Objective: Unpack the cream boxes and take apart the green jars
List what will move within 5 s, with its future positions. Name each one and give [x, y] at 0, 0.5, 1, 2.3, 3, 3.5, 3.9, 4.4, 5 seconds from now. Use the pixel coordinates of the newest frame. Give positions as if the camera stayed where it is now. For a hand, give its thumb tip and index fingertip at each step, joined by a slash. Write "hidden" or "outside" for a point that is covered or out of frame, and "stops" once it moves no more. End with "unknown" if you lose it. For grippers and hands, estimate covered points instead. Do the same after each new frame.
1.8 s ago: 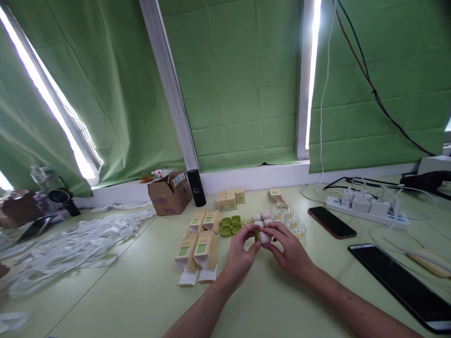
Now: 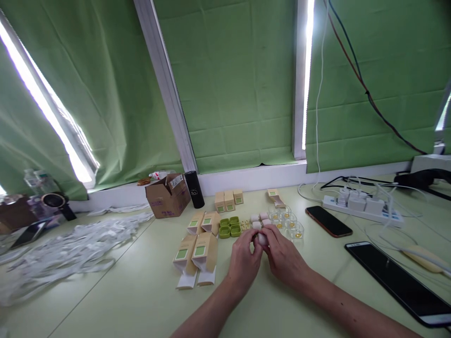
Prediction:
green square jar lid: [258, 238] [259, 237] [260, 237] [247, 226] [247, 226] [247, 227] [252, 228] [260, 233] [265, 235]
white inner cap: [261, 239] [262, 238] [266, 233] [271, 225] [268, 231] [267, 231] [268, 230] hidden hidden
left hand: [257, 240]/[263, 233] [256, 239]/[261, 236] [263, 244]/[260, 228] [247, 231]/[241, 220] [247, 231]/[241, 220] [248, 232]/[242, 220] [254, 236]/[245, 222] [265, 243]/[255, 232] [258, 237]/[254, 227]
right hand: [267, 243]/[257, 233] [267, 242]/[258, 235] [267, 235]/[263, 229] [275, 229]/[272, 218] [276, 233]/[267, 230] [278, 233]/[268, 232] [273, 233]/[267, 226] [264, 244]/[264, 226] [267, 244]/[267, 229]

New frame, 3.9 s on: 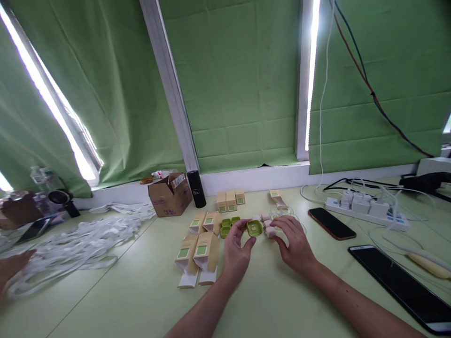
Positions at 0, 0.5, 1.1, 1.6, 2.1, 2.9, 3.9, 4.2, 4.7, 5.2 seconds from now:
green square jar lid: [254, 228] [263, 233] [267, 236] [270, 238] [269, 238] [268, 237] [263, 237] [263, 238] [266, 243] [266, 242]
left hand: [256, 236]/[248, 222] [268, 243]/[257, 232] [261, 237]/[256, 227] [263, 241]/[264, 235] [261, 240]/[263, 238] [263, 243]/[262, 235] [262, 245]/[261, 228] [263, 244]/[261, 230] [266, 249]/[268, 235] [266, 248]/[268, 235]
right hand: [275, 234]/[269, 227] [267, 245]/[266, 226] [269, 244]/[269, 229] [270, 246]/[267, 230] [270, 247]/[266, 231] [269, 245]/[264, 229] [271, 244]/[264, 231] [272, 243]/[264, 234] [273, 240]/[265, 242] [273, 239]/[269, 246]

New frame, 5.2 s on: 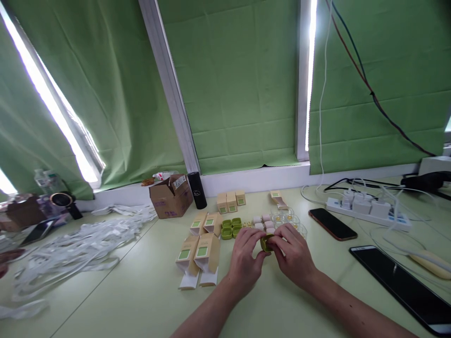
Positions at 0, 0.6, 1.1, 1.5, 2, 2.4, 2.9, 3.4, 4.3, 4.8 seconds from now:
green square jar lid: [266, 243] [265, 241] [264, 240] [247, 226] [234, 220] [233, 221] [235, 223] [237, 224] [240, 243] [240, 242]
left hand: [266, 249]/[268, 236] [263, 246]/[265, 233] [260, 244]/[263, 231] [245, 234]/[243, 219] [232, 222]/[233, 223] [231, 221]/[232, 227] [231, 221]/[236, 229] [238, 230]/[241, 235] [231, 253]/[235, 257] [232, 252]/[236, 251]
right hand: [273, 240]/[269, 247] [273, 241]/[270, 249] [272, 243]/[268, 249] [275, 241]/[269, 244] [257, 234]/[255, 240] [252, 234]/[251, 239] [258, 263]/[257, 271] stops

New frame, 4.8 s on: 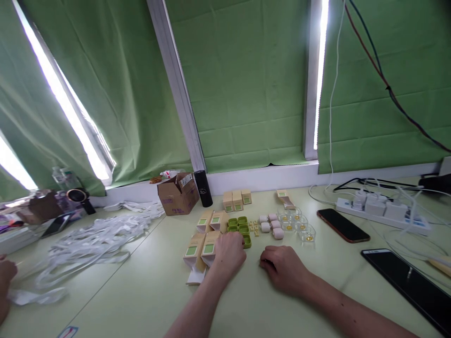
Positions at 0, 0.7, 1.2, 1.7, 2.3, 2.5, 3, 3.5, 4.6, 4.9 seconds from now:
cream carton with green label: [247, 196] [247, 196] [247, 196] [247, 196] [247, 196] [247, 196] [247, 196] [250, 199] [262, 243] [265, 248]
left hand: [238, 249]/[242, 249] [233, 230]/[237, 225] [227, 229]/[234, 229] [227, 240]/[233, 244] [232, 217]/[236, 217] [237, 208]/[240, 199] [245, 202]/[246, 188] [251, 202]/[250, 195] [262, 248]/[254, 233] [253, 257]/[257, 233]
right hand: [264, 262]/[264, 269] [265, 263]/[265, 269] [264, 264]/[260, 266] [254, 265]/[246, 247] [257, 266]/[255, 265] [259, 267]/[259, 269] [259, 267]/[260, 271] [258, 267]/[260, 270] [270, 253]/[264, 233] [274, 255]/[267, 235]

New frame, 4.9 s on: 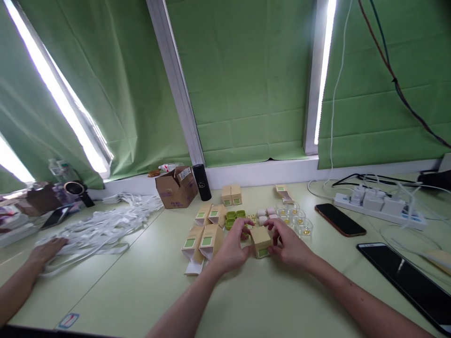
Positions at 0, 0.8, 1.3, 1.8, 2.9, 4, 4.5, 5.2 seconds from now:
cream carton with green label: [261, 241] [262, 239] [261, 231] [255, 229] [261, 230] [257, 228] [260, 231] [258, 227]
clear jar with green lid: hidden hidden hidden hidden hidden [257, 228] [261, 227] [267, 226]
left hand: [249, 250]/[254, 227] [262, 252]/[255, 237] [254, 239]/[255, 232] [252, 239]/[261, 231] [255, 243]/[255, 225] [254, 239]/[253, 217] [257, 242]/[266, 223] [253, 238]/[258, 218]
right hand: [271, 248]/[264, 229] [275, 226]/[272, 219] [271, 242]/[267, 225] [268, 242]/[264, 222] [276, 228]/[272, 216] [275, 233]/[267, 228] [266, 232]/[265, 236] [275, 222]/[273, 225]

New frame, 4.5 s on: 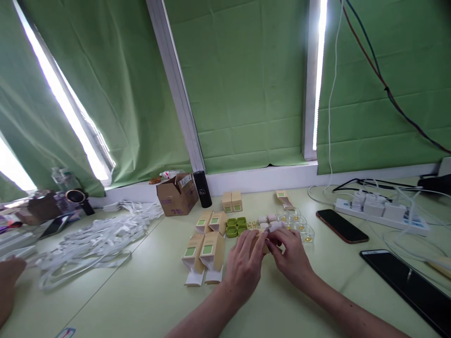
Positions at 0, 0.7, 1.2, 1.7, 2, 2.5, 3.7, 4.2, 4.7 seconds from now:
cream carton with green label: [262, 238] [260, 235] [250, 228] [241, 225] [241, 224] [244, 229] [263, 227] stops
clear jar with green lid: [263, 235] [268, 233] [279, 231] [268, 246] [265, 256] stops
left hand: [259, 250]/[268, 230] [255, 246]/[259, 225] [247, 238]/[245, 218] [236, 225]/[232, 216] [233, 225]/[238, 222] [240, 229]/[246, 226] [255, 241]/[252, 222] [255, 241]/[251, 222] [254, 250]/[250, 223]
right hand: [268, 239]/[267, 244] [277, 229]/[275, 232] [286, 220]/[285, 226] [270, 233]/[271, 240] [267, 243]/[267, 249] [265, 242]/[262, 239] [268, 233]/[265, 228] [264, 238]/[263, 228] [268, 234]/[265, 228]

